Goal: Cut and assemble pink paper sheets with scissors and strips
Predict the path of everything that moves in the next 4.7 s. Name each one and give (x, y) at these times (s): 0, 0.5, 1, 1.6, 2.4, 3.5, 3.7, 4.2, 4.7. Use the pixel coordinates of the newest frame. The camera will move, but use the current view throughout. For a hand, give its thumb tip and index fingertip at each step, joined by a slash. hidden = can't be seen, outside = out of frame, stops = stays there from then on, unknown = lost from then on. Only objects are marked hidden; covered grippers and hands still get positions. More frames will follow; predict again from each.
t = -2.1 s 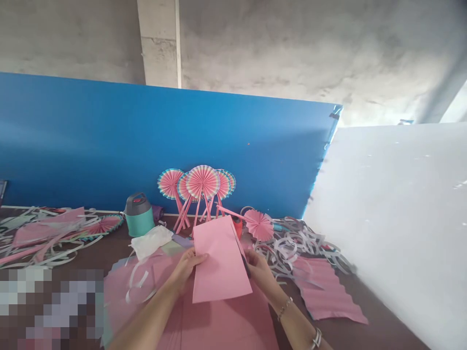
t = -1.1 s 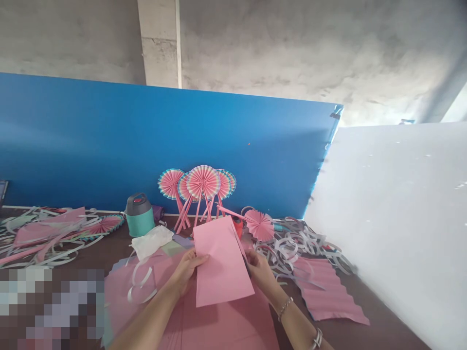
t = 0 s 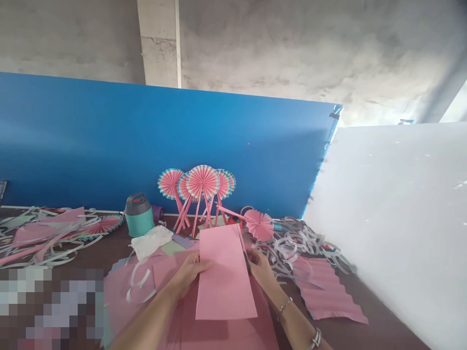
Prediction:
pink paper sheet: (224, 274) (224, 278) (226, 280) (219, 262) (195, 237) stops
black-handled scissors: (246, 257) (246, 257) (246, 256) (245, 259) (238, 266) stops
left hand: (216, 264)/(220, 262) (215, 265)/(215, 268) (216, 266)/(217, 268) (209, 253)/(207, 258) (187, 238)/(184, 242) stops
right hand: (239, 256)/(238, 255) (238, 256)/(236, 256) (239, 256)/(236, 257) (237, 258)/(236, 258) (231, 271)/(232, 268) stops

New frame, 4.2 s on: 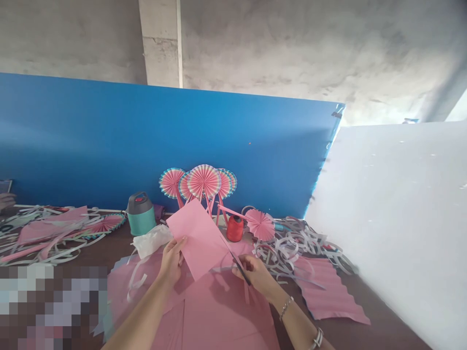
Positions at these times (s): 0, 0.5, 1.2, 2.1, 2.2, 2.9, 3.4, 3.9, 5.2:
pink paper sheet: (198, 238) (198, 239) (197, 239) (199, 239) (202, 241) (205, 244) (207, 242) (209, 247) (210, 248)
left hand: (189, 238)/(187, 242) (189, 238)/(184, 244) (189, 239)/(184, 244) (192, 240)/(188, 242) (195, 242)/(191, 242) (197, 243)/(194, 242) (199, 242)/(200, 238) (203, 246)/(202, 237) (204, 248)/(203, 241)

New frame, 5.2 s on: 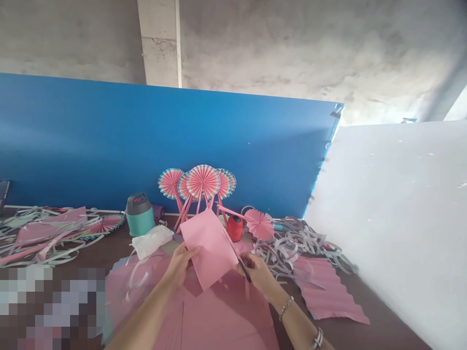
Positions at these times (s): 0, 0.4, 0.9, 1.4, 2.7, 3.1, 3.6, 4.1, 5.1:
pink paper sheet: (209, 248) (210, 249) (209, 250) (211, 251) (217, 264) (215, 259) stops
left hand: (203, 248)/(203, 242) (202, 246)/(203, 241) (201, 245)/(201, 242) (202, 245)/(201, 237) (203, 245)/(204, 251) (206, 250)/(209, 250) stops
right hand: (232, 268)/(237, 267) (233, 268)/(239, 267) (233, 271)/(234, 267) (237, 271)/(237, 268) (235, 264)/(230, 261) (235, 264)/(230, 259) (233, 263)/(230, 261) stops

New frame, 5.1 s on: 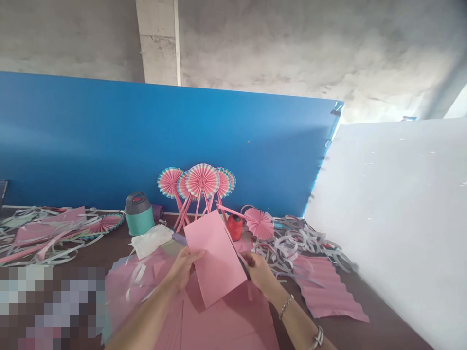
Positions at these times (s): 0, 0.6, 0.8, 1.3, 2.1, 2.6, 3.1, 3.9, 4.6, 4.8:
pink paper sheet: (215, 258) (219, 265) (220, 265) (222, 270) (222, 270) (222, 271) (224, 278) (225, 282) (220, 268) (205, 243)
left hand: (208, 252)/(209, 249) (212, 257)/(216, 253) (212, 258)/(218, 254) (215, 261)/(220, 258) (213, 261)/(218, 262) (215, 262)/(220, 259) (219, 268)/(225, 263) (219, 269)/(225, 266) (213, 258)/(216, 258) (199, 243)/(199, 241)

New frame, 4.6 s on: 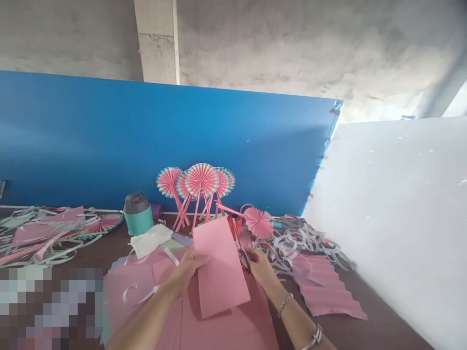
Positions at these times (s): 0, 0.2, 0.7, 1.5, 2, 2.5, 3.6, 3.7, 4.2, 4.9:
pink paper sheet: (220, 267) (204, 242) (194, 238) (195, 237) (196, 241) (193, 249) (167, 243) stops
black-handled scissors: (243, 254) (242, 257) (240, 261) (239, 266) (241, 257) (245, 257) (244, 256) (244, 256) (246, 257) (241, 253)
left hand: (213, 258)/(215, 257) (199, 243)/(198, 241) (188, 238)/(187, 237) (189, 238)/(187, 236) (189, 240)/(188, 238) (183, 245)/(182, 241) (167, 242)/(138, 233) (168, 241)/(149, 228) (230, 302)/(237, 276) (232, 303)/(242, 295)
right hand: (236, 256)/(237, 256) (234, 260)/(234, 258) (231, 268)/(234, 265) (232, 270)/(231, 266) (240, 262)/(241, 243) (249, 263)/(247, 250) (251, 265)/(246, 252) (253, 265)/(247, 250) (259, 263)/(248, 257) (245, 261)/(239, 260)

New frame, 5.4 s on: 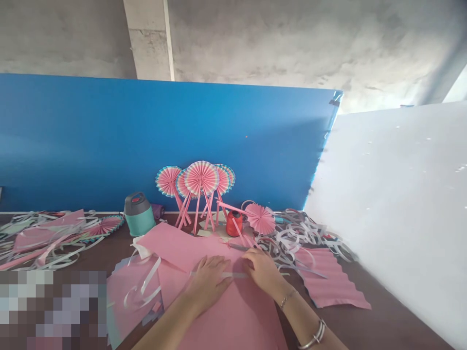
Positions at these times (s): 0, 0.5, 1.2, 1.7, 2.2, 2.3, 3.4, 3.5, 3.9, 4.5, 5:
pink sheet with white tape strip: (233, 313) (233, 313) (233, 313) (233, 313) (233, 313) (233, 313) (233, 313) (233, 313) (234, 305) (227, 283) (231, 295)
left hand: (230, 278)/(232, 263) (232, 285)/(236, 267) (220, 269)/(225, 264) (219, 273)/(222, 261) (219, 272)/(222, 267) (219, 273)/(221, 268) (236, 311)/(241, 294) (236, 310)/(241, 295) (220, 292)/(228, 272) (209, 254)/(201, 269) (216, 261)/(211, 274)
right hand: (247, 262)/(241, 263) (246, 263)/(240, 263) (243, 272)/(234, 267) (239, 278)/(229, 267) (230, 281)/(228, 271) (230, 281)/(228, 272) (245, 266)/(236, 261) (243, 268)/(236, 264) (242, 281)/(236, 282) (248, 261)/(241, 263) (226, 270)/(222, 274)

